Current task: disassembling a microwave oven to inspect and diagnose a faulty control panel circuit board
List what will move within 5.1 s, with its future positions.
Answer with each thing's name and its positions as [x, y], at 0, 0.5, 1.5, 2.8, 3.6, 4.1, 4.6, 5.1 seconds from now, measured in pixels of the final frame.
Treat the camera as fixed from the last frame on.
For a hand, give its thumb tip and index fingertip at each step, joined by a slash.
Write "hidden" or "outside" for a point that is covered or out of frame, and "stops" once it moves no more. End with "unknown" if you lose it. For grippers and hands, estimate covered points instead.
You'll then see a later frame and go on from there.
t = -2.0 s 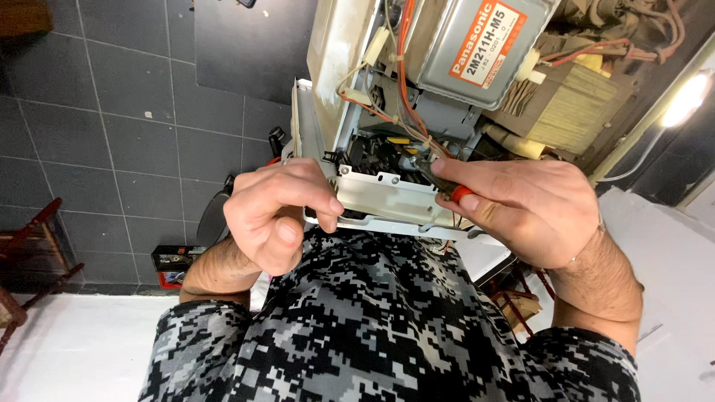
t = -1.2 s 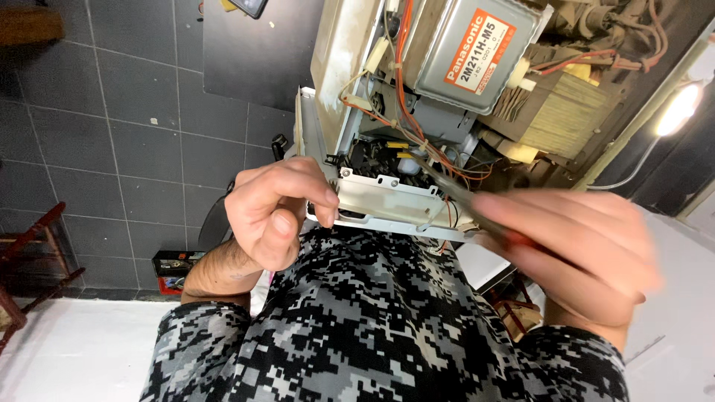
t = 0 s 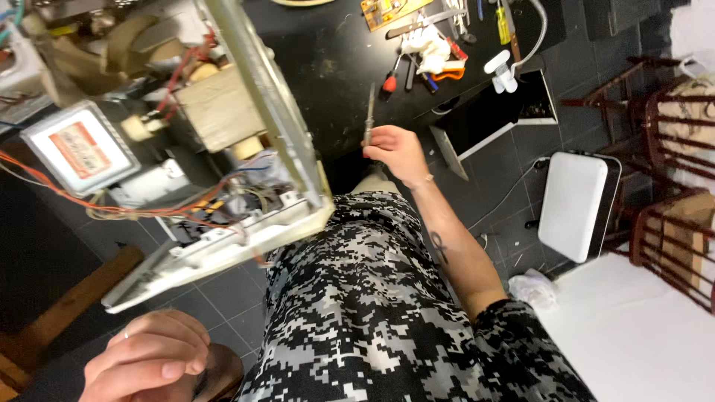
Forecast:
slim metal hand tool with red handle: [369, 121] [348, 103] [343, 96] stops
orange and green circuit board with wires: [393, 9] [393, 9] [393, 9] outside outside [424, 60] [424, 95] [450, 91]
left hand: [169, 381]/[181, 359] [411, 291]/[395, 284] [429, 174]/[424, 167] [381, 17]/outside [386, 18]/[366, 12] [438, 95]/[404, 89] [446, 146]/[406, 127] [474, 390]/[470, 381]
right hand: [364, 151]/[368, 132] [353, 125]/[352, 117] [398, 191]/[403, 182] [474, 141]/[477, 150] [477, 120]/[477, 125] [432, 104]/[422, 79] [426, 112]/[407, 101] [470, 92]/[433, 86]

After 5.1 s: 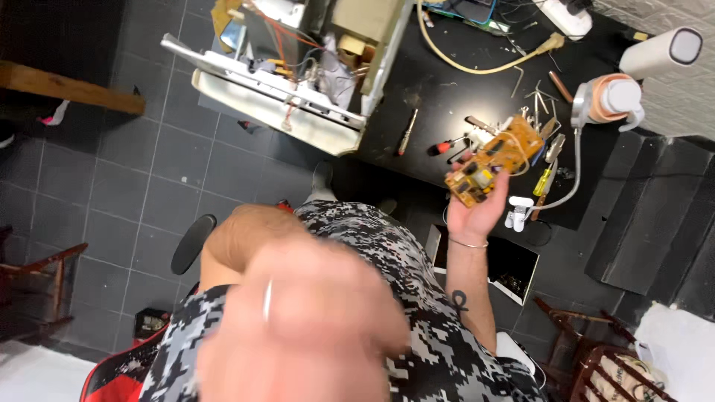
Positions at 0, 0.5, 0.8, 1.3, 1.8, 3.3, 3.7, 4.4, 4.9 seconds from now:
orange and green circuit board with wires: [495, 162] [489, 147] [483, 140] [465, 134] [495, 101] [488, 90] [406, 119] [374, 143] [349, 162]
left hand: [403, 242]/[409, 225] [341, 240]/[333, 218] [304, 237]/[295, 213] [116, 147]/[119, 124] [89, 61]/[82, 73] outside outside outside outside
right hand: [508, 171]/[485, 153] [511, 168]/[488, 142] [501, 168]/[496, 135] [489, 174]/[474, 134] [506, 144]/[509, 103] [478, 128]/[522, 107] [403, 145]/[474, 144] unknown

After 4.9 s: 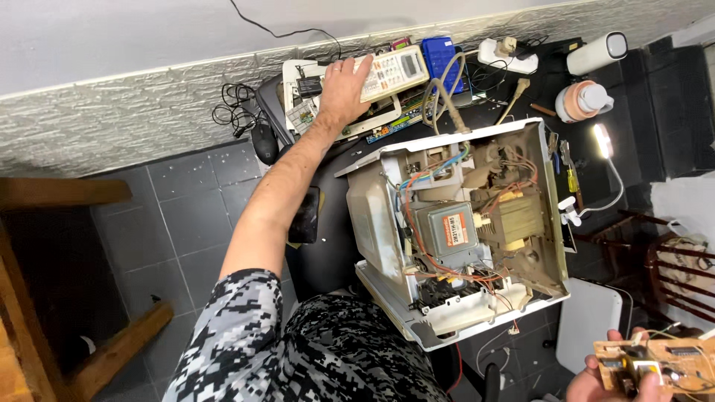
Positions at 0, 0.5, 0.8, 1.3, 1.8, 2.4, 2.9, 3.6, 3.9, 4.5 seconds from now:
orange and green circuit board with wires: [659, 364] [651, 356] [654, 338] [664, 249] [666, 232] [658, 234] [673, 236] [695, 223] outside [653, 270]
cream plastic microwave control panel housing: [380, 76] [382, 36] [367, 43] [440, 217] [447, 335] [414, 304] [546, 295] [554, 267] [551, 264] [576, 260]
left hand: [369, 103]/[367, 55] [359, 86]/[350, 32] [347, 102]/[328, 56] [427, 250]/[423, 266] [463, 387]/[389, 383] [402, 369]/[418, 313] [519, 380]/[509, 325] [556, 350]/[548, 289] [560, 342]/[537, 277] [577, 336]/[555, 277]
right hand: [653, 375]/[663, 347] [644, 364]/[670, 340] [648, 342]/[671, 318] [657, 272]/[661, 236] [642, 261]/[651, 233] [665, 274]/[656, 220] [674, 277]/[664, 225] [649, 254]/[709, 228] [670, 267]/outside [649, 349]/[670, 260]

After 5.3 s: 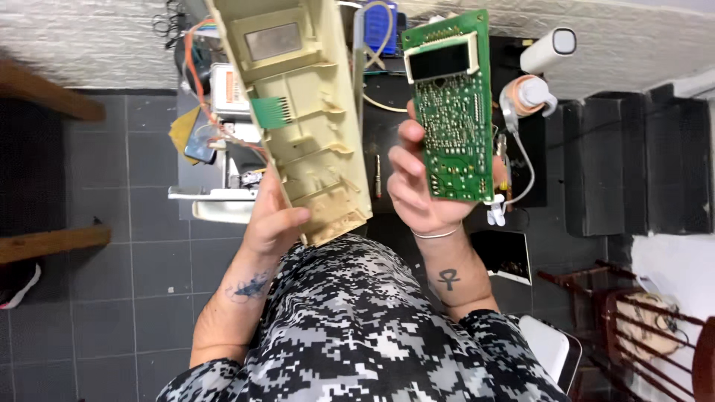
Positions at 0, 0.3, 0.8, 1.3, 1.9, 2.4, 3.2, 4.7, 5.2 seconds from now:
orange and green circuit board with wires: [451, 108] [428, 119] [366, 112] [341, 121] [357, 126] [334, 130] [321, 127] [371, 160] [372, 160]
cream plastic microwave control panel housing: [296, 112] [301, 110] [322, 114] [324, 118] [312, 119] [323, 123] [318, 126] [379, 161] [380, 164]
left hand: [311, 212]/[301, 138] [317, 207]/[303, 136] [347, 219]/[331, 149] [348, 229]/[336, 167] [347, 235]/[336, 167] [347, 231]/[337, 173] [344, 234]/[335, 168] [339, 230]/[316, 179] [359, 222]/[363, 187]
right hand: [508, 171]/[407, 104] [463, 183]/[421, 109] [363, 193]/[401, 131] [344, 195]/[405, 147] [349, 194]/[415, 153] [335, 201]/[394, 153] [329, 200]/[390, 152] [405, 175]/[351, 146] [407, 186]/[347, 159]

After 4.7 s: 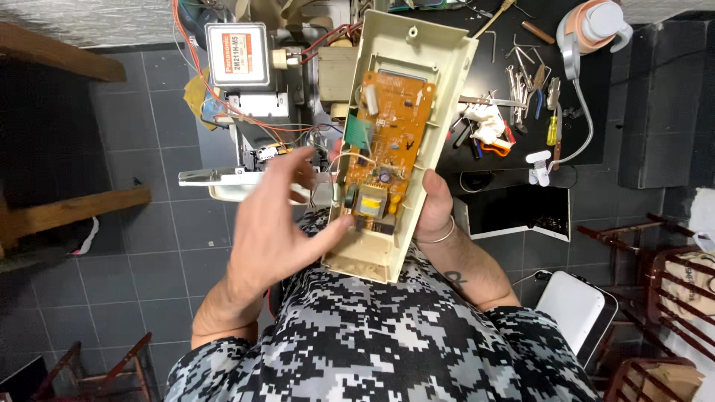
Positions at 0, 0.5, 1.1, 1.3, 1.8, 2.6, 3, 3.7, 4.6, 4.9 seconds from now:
orange and green circuit board with wires: [387, 147] [388, 146] [385, 121] [384, 122] [383, 125] [392, 122] [397, 127] [393, 143] [404, 146] [371, 165]
cream plastic microwave control panel housing: [397, 147] [399, 145] [392, 132] [391, 133] [389, 138] [399, 134] [407, 135] [403, 145] [407, 155] [378, 179]
left hand: [351, 227]/[325, 167] [373, 222]/[376, 185] [374, 206]/[373, 158] [378, 208]/[372, 158] [374, 213]/[369, 164] [373, 181]/[380, 166] [365, 185]/[384, 173] [354, 209]/[374, 193] [316, 204]/[319, 109] [342, 149]/[332, 69]
right hand: [427, 167]/[364, 128] [430, 173]/[362, 138] [435, 143]/[377, 114] [435, 144]/[382, 115] [435, 150]/[386, 125] [452, 144]/[393, 103] [457, 161]/[398, 113] [438, 186]/[375, 138] [433, 186]/[382, 132] [404, 195]/[370, 149]

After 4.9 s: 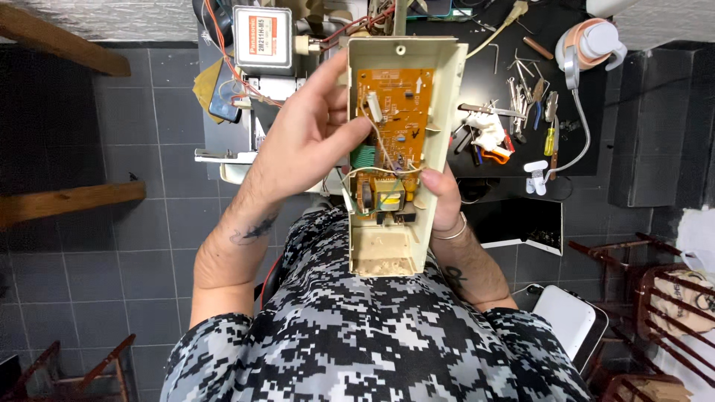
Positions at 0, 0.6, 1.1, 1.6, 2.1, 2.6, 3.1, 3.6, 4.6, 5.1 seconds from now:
orange and green circuit board with wires: [391, 140] [391, 133] [378, 114] [394, 107] [413, 91] [409, 88] [406, 88] [400, 91] [397, 88] [394, 89]
cream plastic microwave control panel housing: [398, 154] [395, 147] [384, 125] [399, 119] [414, 105] [410, 102] [409, 100] [403, 102] stops
left hand: [368, 117]/[362, 38] [367, 104]/[373, 70] [358, 85]/[359, 56] [355, 88]/[357, 43] [363, 168]/[360, 93] [358, 163]/[358, 88] [352, 151]/[360, 89] [364, 136]/[362, 99] [368, 135]/[358, 108] [364, 134]/[371, 98]
right hand: [421, 172]/[388, 130] [418, 164]/[393, 122] [408, 151]/[398, 121] [400, 170]/[409, 115] [413, 149]/[422, 105] [417, 148]/[423, 102] [420, 142]/[423, 101] [420, 135]/[417, 102] [419, 122]/[416, 92] [417, 119]/[412, 87]

